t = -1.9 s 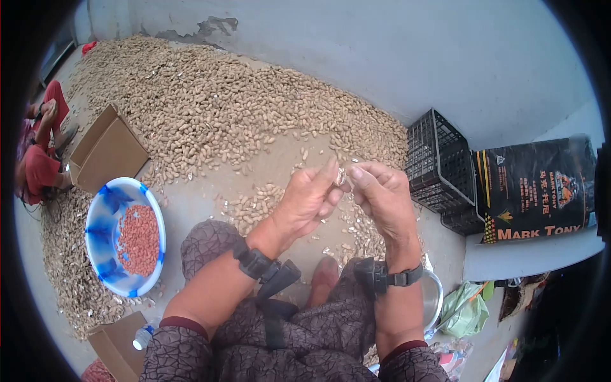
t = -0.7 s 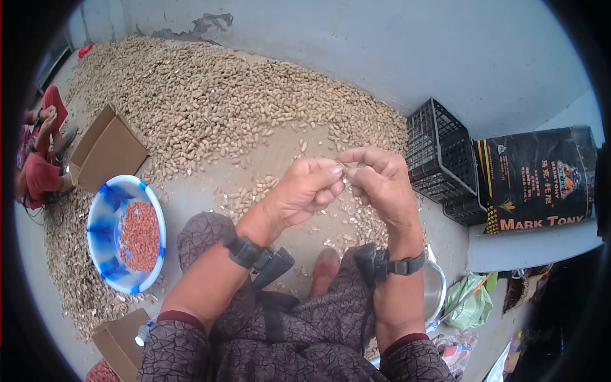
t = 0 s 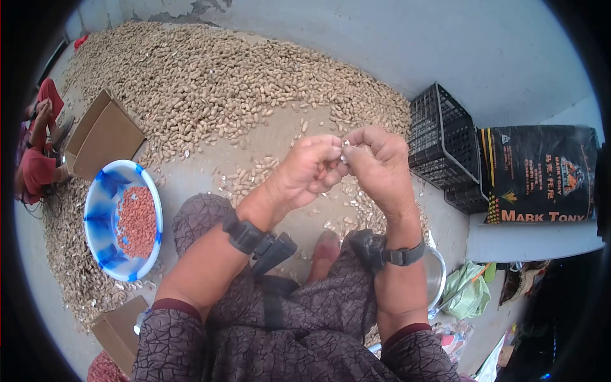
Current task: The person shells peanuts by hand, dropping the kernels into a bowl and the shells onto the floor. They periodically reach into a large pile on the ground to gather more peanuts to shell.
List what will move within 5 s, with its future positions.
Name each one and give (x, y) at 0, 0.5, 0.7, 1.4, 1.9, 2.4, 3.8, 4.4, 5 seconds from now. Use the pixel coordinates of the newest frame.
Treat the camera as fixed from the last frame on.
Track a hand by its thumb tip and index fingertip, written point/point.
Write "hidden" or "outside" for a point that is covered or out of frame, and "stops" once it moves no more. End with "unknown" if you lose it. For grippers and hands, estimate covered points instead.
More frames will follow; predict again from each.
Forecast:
peanut pod: hidden hidden hidden hidden hidden (351, 152) (337, 138) (342, 141) (352, 138)
left hand: (339, 149)/(345, 152) (332, 146)/(336, 154) (337, 148)/(339, 154) (342, 147)/(352, 154) (349, 152)/(353, 155) (344, 147)/(347, 153) (329, 132)/(332, 143) (333, 132)/(338, 144) (341, 140)/(347, 139)
right hand: (353, 148)/(346, 148) (352, 149)/(349, 146) (349, 149)/(345, 146) (392, 120)/(380, 140) (357, 115)/(333, 161) (363, 115)/(340, 152) (346, 129)/(345, 142) (350, 133)/(350, 142) (368, 123)/(364, 139)

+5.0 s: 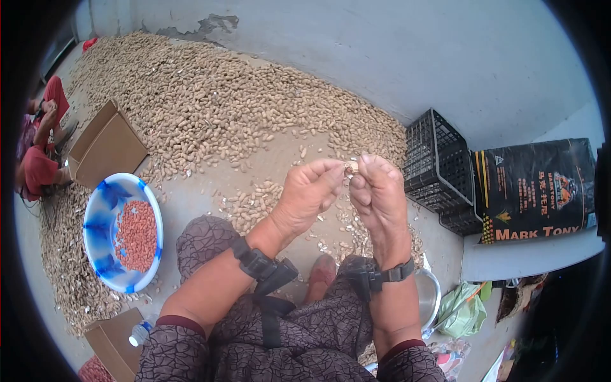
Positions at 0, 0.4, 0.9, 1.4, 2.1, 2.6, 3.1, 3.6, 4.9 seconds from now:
peanut pod: (350, 168) (342, 168) (342, 170) (353, 166) (336, 173) (350, 169) (342, 169) (332, 170) (339, 171)
left hand: (340, 170)/(346, 169) (328, 162)/(335, 174) (323, 160)/(335, 176) (339, 173)/(346, 176) (333, 172)/(338, 174) (336, 168)/(341, 177) (330, 169)/(334, 176) (318, 166)/(326, 173) (323, 169)/(327, 175)
right hand: (365, 154)/(362, 169) (358, 154)/(355, 169) (355, 154)/(352, 171) (368, 153)/(360, 168) (341, 165)/(349, 164) (347, 170)/(352, 164) (338, 171)/(342, 161) (329, 174)/(333, 162) (332, 175)/(336, 161)

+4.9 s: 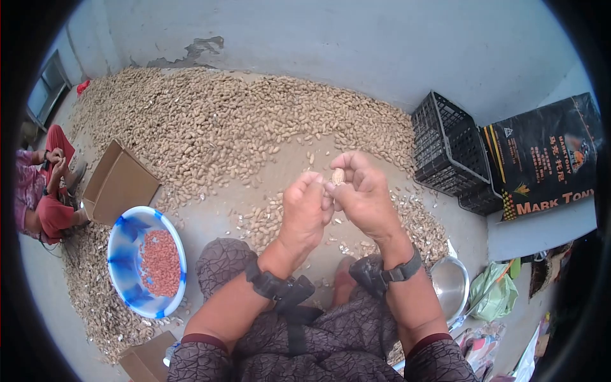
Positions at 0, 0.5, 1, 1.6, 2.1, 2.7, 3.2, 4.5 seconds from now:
peanut pod: (338, 177) (345, 174) (352, 173) (337, 175) (311, 189) (347, 195) (324, 195) hidden
left hand: (323, 176)/(328, 182) (323, 169)/(331, 183) (343, 181)/(337, 182) (334, 191)/(344, 184) (315, 195)/(324, 188) (349, 203)/(357, 201) (325, 209)/(332, 207) (295, 212)/(301, 220)
right hand: (331, 182)/(333, 167) (337, 182)/(339, 166) (352, 184)/(350, 168) (347, 180)/(341, 174) (322, 198)/(327, 188) (358, 203)/(361, 198) (328, 203)/(340, 206) (280, 196)/(283, 202)

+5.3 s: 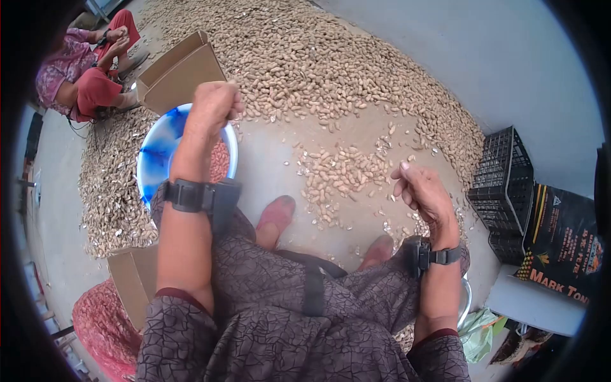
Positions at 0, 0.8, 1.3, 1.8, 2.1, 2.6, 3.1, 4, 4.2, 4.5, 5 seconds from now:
peanut pod: hidden (384, 191) (399, 165) (413, 172) (417, 166) (427, 170) (422, 168) (413, 166) (418, 167) (418, 173) (418, 175)
left hand: (236, 81)/(238, 99) (380, 194)/(391, 184) (402, 148)/(406, 163) (413, 160)/(414, 171) (417, 169)/(420, 168) (425, 179)/(434, 169) (418, 172)/(433, 164) (412, 158)/(407, 179) (417, 166)/(407, 183) (418, 177)/(407, 183) (418, 181)/(408, 182)
right hand: (404, 164)/(394, 180) (396, 158)/(376, 163) (422, 170)/(412, 160) (426, 167)/(420, 171) (422, 164)/(417, 158) (419, 171)/(408, 156) (429, 159)/(412, 157) (421, 163)/(418, 167) (430, 161)/(425, 171) stops

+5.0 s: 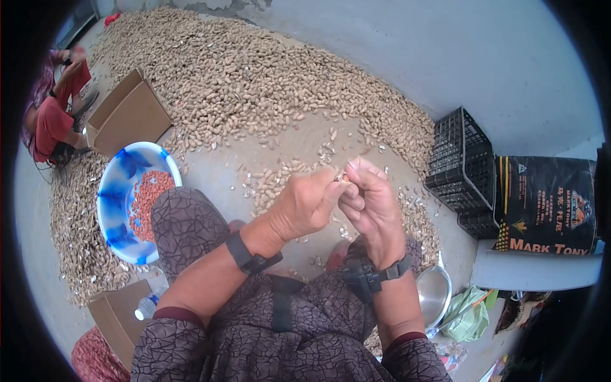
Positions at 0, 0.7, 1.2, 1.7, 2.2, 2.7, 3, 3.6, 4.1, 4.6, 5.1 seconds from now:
peanut pod: (343, 179) (333, 177) (322, 177) (322, 175) (320, 181) (322, 180) (321, 180) (329, 175) (324, 180) (317, 183) (306, 172)
left hand: (343, 186)/(335, 188) (331, 183)/(333, 189) (323, 182)/(337, 177) (322, 182)/(337, 175) (321, 185)/(334, 180) (320, 185)/(336, 181) (322, 186)/(337, 181) (324, 177)/(329, 172) (318, 182)/(321, 176) (313, 186)/(319, 182) (310, 180)/(310, 194)
right hand: (351, 164)/(351, 173) (340, 159)/(339, 172) (326, 161)/(331, 177) (329, 162)/(331, 177) (324, 167)/(323, 176) (327, 167)/(325, 176) (328, 169)/(329, 175) (345, 160)/(339, 167) (329, 174)/(331, 172) (319, 179)/(322, 177) (315, 171)/(319, 166)

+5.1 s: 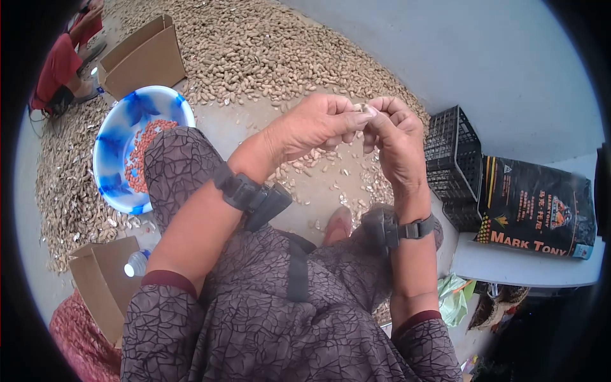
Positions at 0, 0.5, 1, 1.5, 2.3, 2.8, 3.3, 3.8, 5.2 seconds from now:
peanut pod: (361, 109) (339, 120) (341, 127) (336, 122) hidden hidden hidden hidden hidden
handful of red peanut kernels: hidden hidden hidden hidden (305, 103) (314, 78) hidden hidden hidden
left hand: (367, 113)/(359, 129) (352, 127)/(346, 141) (348, 133)/(347, 143) (338, 135)/(343, 141) (325, 82)/(326, 97) (318, 58)/(323, 73) (329, 55)/(324, 71) (323, 47)/(315, 62) (315, 45)/(314, 60)
right hand: (370, 108)/(370, 107) (352, 120)/(348, 117) (352, 121)/(346, 120) (342, 129)/(341, 131) (325, 198)/(321, 196) (285, 210)/(280, 207) (293, 160)/(288, 153) (338, 167)/(340, 169) (359, 176)/(361, 174)

